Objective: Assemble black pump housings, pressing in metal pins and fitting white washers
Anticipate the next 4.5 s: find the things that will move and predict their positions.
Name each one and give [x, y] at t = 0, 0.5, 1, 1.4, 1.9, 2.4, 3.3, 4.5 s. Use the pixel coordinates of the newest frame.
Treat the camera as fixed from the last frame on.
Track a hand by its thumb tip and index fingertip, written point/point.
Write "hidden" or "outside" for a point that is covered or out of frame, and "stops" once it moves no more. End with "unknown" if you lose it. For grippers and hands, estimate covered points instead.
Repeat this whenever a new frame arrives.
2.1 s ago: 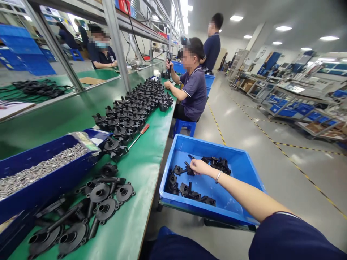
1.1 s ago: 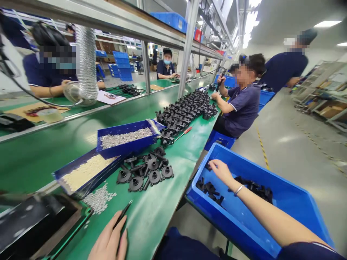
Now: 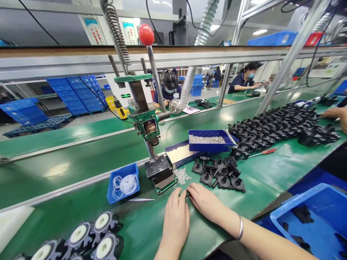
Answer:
black tweezers: [187, 194] [194, 190] stops
left hand: [184, 207]/[187, 194] [148, 146]/[144, 139] [154, 138]/[155, 138] [153, 136]/[154, 139] [152, 137]/[151, 142] [156, 142]/[151, 144] [163, 177]/[162, 161] unknown
right hand: [191, 195]/[188, 194] [174, 191]/[172, 181] [172, 202]/[168, 187] [171, 203]/[169, 187] [170, 206]/[169, 187] [171, 202]/[171, 188] [181, 187]/[182, 192] [195, 163]/[194, 165]

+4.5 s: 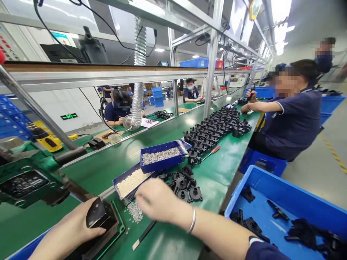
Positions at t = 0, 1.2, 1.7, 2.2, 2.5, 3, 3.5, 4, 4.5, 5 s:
small white washer: hidden hidden hidden hidden [121, 257] outside [115, 257] [113, 259] outside [141, 227]

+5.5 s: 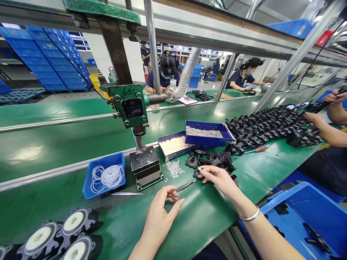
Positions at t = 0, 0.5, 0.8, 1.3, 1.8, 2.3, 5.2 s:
black pump cover with spout: [200, 173] [184, 212] [160, 190] [160, 187] [160, 187] [161, 188] [174, 180]
black pump housing with white rotor: [77, 251] [77, 251] [77, 251] [77, 251] [77, 251] [77, 251] [160, 214]
small white washer: [200, 170] [188, 195] [175, 163] [164, 182] [164, 184] [165, 183] hidden
left hand: [180, 199]/[177, 190] [190, 219]/[184, 186] [167, 187]/[165, 183] [162, 189]/[162, 181] [163, 188]/[163, 180] [169, 200]/[165, 178] [173, 235]/[158, 192]
right hand: [203, 171]/[201, 174] [192, 196]/[191, 200] [177, 169]/[177, 175] [168, 185]/[165, 187] [171, 189]/[165, 187] [171, 187]/[166, 187] [166, 177]/[169, 177]

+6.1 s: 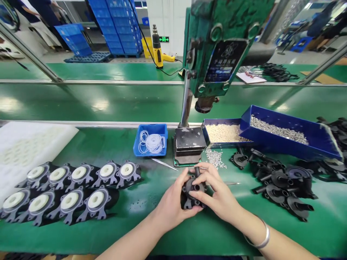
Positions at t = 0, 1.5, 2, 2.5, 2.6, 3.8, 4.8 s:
black pump cover with spout: [195, 188] [195, 131] [195, 129] [192, 194] [194, 198] [196, 200] [196, 202]
black pump housing with white rotor: [191, 200] [195, 143] [197, 142] [200, 220] [203, 224] [198, 220] [193, 220]
press lever with red ball knob: [277, 25] hidden hidden outside stops
left hand: [198, 208]/[188, 171] [204, 141]/[192, 122] [204, 140]/[191, 121] [193, 211]/[189, 191] [192, 212]/[194, 194] [195, 217]/[197, 194] [196, 218]/[198, 196]

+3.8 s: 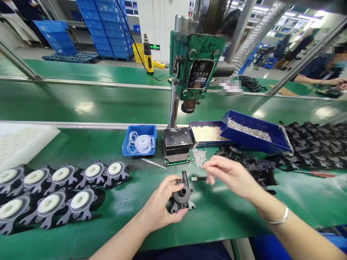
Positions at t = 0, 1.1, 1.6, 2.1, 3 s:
black pump cover with spout: [182, 193] [182, 194] [182, 194] [182, 193] [168, 202]
black pump housing with white rotor: [182, 205] [182, 206] [183, 206] [183, 204] [169, 211]
left hand: [181, 209]/[183, 186] [182, 210]/[184, 188] [182, 209]/[183, 187] [181, 210]/[182, 187] [181, 213]/[166, 173]
right hand: [210, 168]/[205, 170] [202, 197]/[192, 191] [219, 177]/[207, 168] [236, 129]/[243, 131] [170, 198]/[167, 202]

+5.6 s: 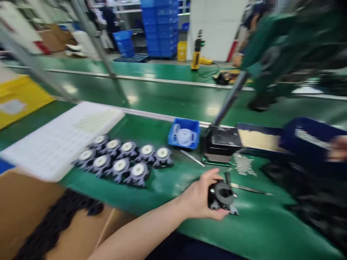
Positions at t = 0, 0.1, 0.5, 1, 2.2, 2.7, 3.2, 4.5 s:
black pump cover with spout: [223, 194] [225, 192] [231, 194] [241, 196] [230, 194] [227, 193] stops
black pump housing with white rotor: [223, 205] [224, 204] [231, 207] [241, 209] [229, 206] [223, 200] [222, 205] [222, 206]
left hand: [229, 220]/[218, 169] [225, 213]/[218, 169] [225, 195]/[225, 177] [234, 184]/[244, 184] [228, 181]/[232, 184] [223, 205]/[230, 184] [220, 218]/[228, 185] [223, 217]/[230, 187]

